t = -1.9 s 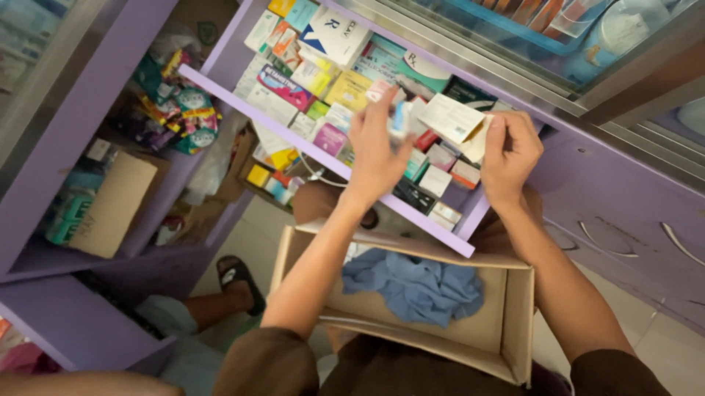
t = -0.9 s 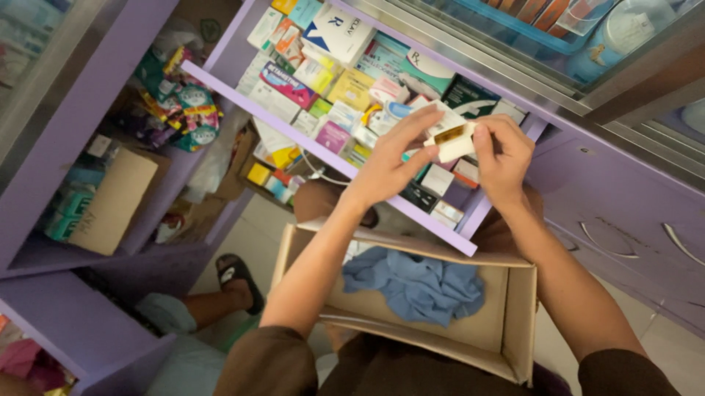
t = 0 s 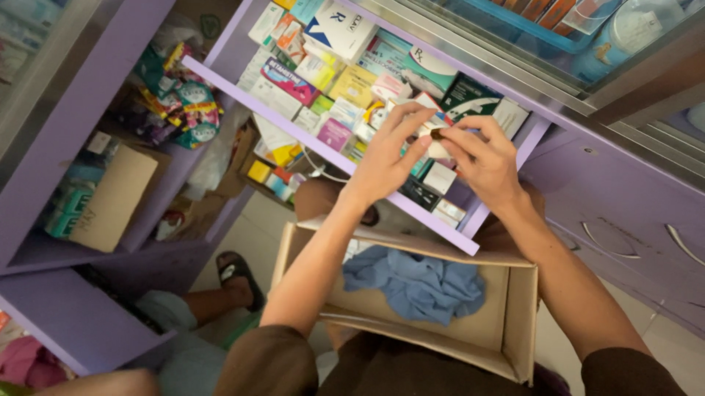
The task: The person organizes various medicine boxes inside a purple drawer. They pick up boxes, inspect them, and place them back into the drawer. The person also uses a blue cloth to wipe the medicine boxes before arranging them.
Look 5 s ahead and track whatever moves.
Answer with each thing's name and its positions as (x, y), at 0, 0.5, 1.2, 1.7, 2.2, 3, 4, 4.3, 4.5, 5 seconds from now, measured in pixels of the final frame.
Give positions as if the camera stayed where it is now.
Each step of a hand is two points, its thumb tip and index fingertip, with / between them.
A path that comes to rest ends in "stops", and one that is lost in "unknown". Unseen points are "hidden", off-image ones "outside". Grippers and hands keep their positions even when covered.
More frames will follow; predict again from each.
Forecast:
white medicine box with gold blister packs: (432, 130) (433, 133) (434, 133) (437, 132) (439, 128) (438, 124) (428, 115) (437, 134) (439, 135) (440, 120)
left hand: (427, 140)/(433, 113) (433, 143)/(439, 118) (433, 148)/(440, 122) (437, 149)/(443, 122) (431, 143)/(436, 117) (429, 143)/(436, 117) (424, 139)/(426, 120) (421, 134)/(425, 120) (421, 135)/(424, 120) (435, 165)/(455, 119)
right hand: (446, 143)/(446, 131) (446, 141)/(451, 132) (447, 140)/(451, 133) (449, 140)/(453, 136) (465, 145)/(474, 141) (449, 150)/(457, 140) (450, 154)/(450, 143) (455, 150)/(455, 134) (443, 152)/(452, 124) (463, 152)/(463, 145)

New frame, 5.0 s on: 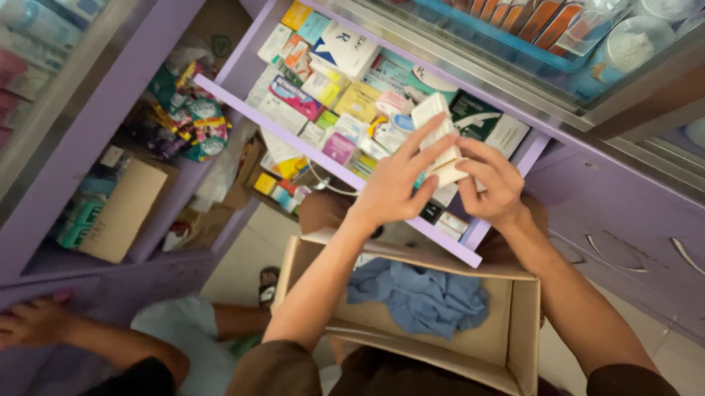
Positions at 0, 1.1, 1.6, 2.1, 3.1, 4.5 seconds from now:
white medicine box with gold blister packs: (439, 136) (447, 155) (453, 160) (440, 159) (439, 156) (444, 168)
left hand: (435, 179)/(453, 136) (451, 177)/(435, 134) (448, 181)/(449, 142) (439, 173)/(425, 145) (434, 174)/(419, 154) (445, 184)/(434, 148)
right hand: (463, 166)/(463, 161) (467, 155)/(460, 151) (474, 159)/(468, 168) (465, 171)/(452, 157) (444, 170)/(439, 158) (455, 167)/(462, 153)

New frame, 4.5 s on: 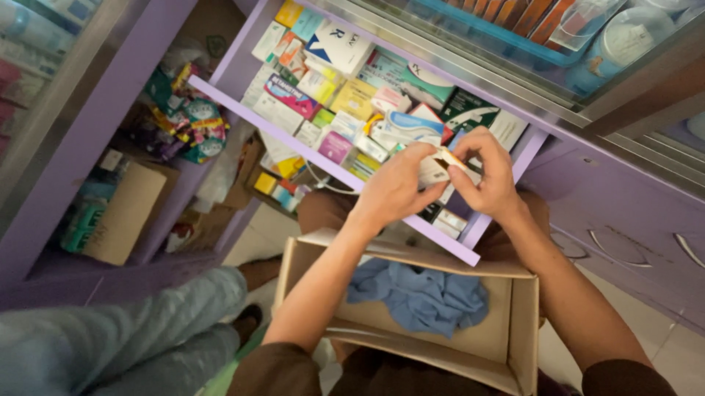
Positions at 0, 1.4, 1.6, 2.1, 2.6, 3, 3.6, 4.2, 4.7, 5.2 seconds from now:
white medicine box with gold blister packs: (439, 168) (433, 168) (439, 164) (472, 186) (464, 189) (462, 208) stops
blue and white medicine box: (414, 125) (414, 125) (414, 125) (414, 125) (409, 127) (410, 129) (467, 155) (462, 197) hidden hidden
left hand: (442, 183)/(430, 147) (438, 186)/(426, 120) (441, 179)/(426, 118) (418, 161)/(435, 148) (378, 138)/(372, 110) (393, 146)/(383, 110) (429, 172)/(427, 128) (431, 205)/(437, 200) (434, 205)/(435, 199) (434, 190)/(440, 178)
right hand: (451, 166)/(459, 152) (441, 177)/(445, 162) (441, 171)/(448, 157) (483, 197)/(482, 183) (469, 193)/(472, 183) (431, 148)/(434, 118) (475, 184)/(486, 138) (483, 199)/(460, 180) (466, 193)/(461, 181) (470, 191)/(466, 172)

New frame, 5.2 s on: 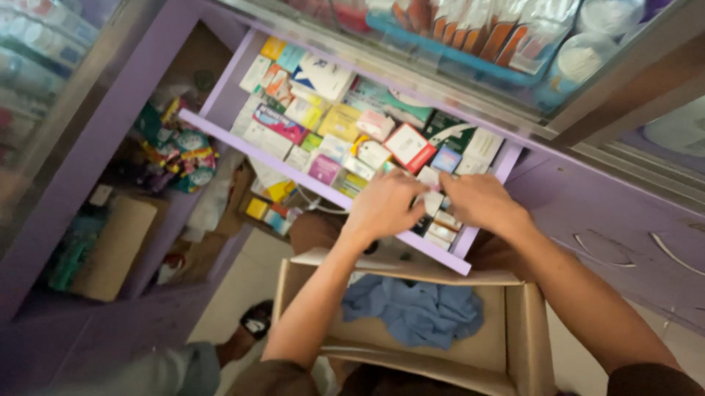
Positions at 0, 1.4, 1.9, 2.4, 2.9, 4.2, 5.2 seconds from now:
left hand: (420, 205)/(425, 193) (434, 169)/(446, 151) (437, 180)/(452, 156) (440, 207)/(454, 171) (437, 190)/(449, 170) (411, 197)/(429, 176) (423, 207)/(436, 203)
right hand: (455, 204)/(450, 186) (463, 153)/(461, 149) (463, 150)/(463, 145) (465, 147)/(466, 141) (464, 148)/(463, 142) (444, 225)/(446, 211) (454, 227)/(454, 220)

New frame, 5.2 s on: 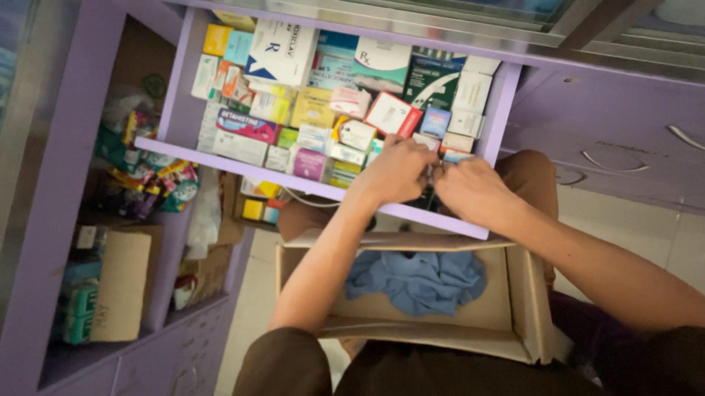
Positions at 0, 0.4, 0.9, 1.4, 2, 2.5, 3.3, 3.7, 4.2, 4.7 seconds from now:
small white box with green label: (430, 173) (431, 174) hidden hidden (432, 170) (432, 166) (440, 156) (445, 155) (431, 162) (440, 159)
left hand: (419, 178)/(432, 171) (423, 186)/(432, 173) (423, 183)/(436, 176) (427, 188)/(443, 162) (426, 185)/(441, 153) (416, 176)/(439, 151) (443, 172)/(432, 123) (447, 176)/(438, 119) (438, 177)/(425, 147) (450, 186)/(444, 137)
right hand: (455, 191)/(454, 185) (453, 197)/(451, 178) (453, 194)/(446, 191) (447, 194)/(443, 185) (451, 191)/(451, 185) (445, 208)/(438, 184) (455, 150)/(447, 137) (458, 157)/(451, 144) (448, 157)/(441, 144) (461, 158)/(461, 160)

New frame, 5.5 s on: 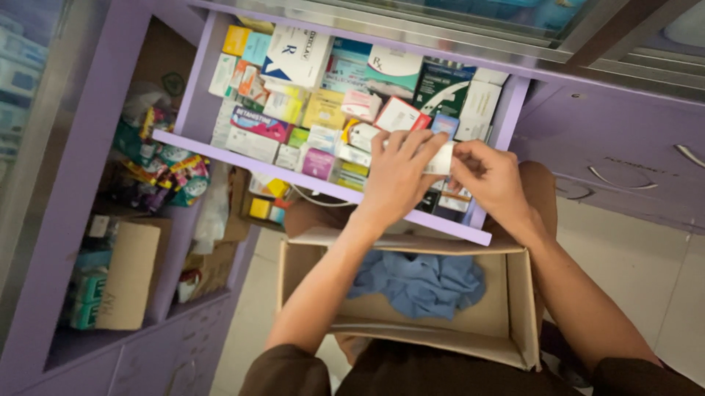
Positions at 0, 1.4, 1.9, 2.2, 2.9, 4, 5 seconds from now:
right hand: (452, 163)/(452, 156) (448, 185)/(454, 160) (449, 165)/(449, 160) (445, 167)/(452, 158) (461, 157)/(452, 153) (455, 166)/(450, 159) (468, 155)/(464, 157)

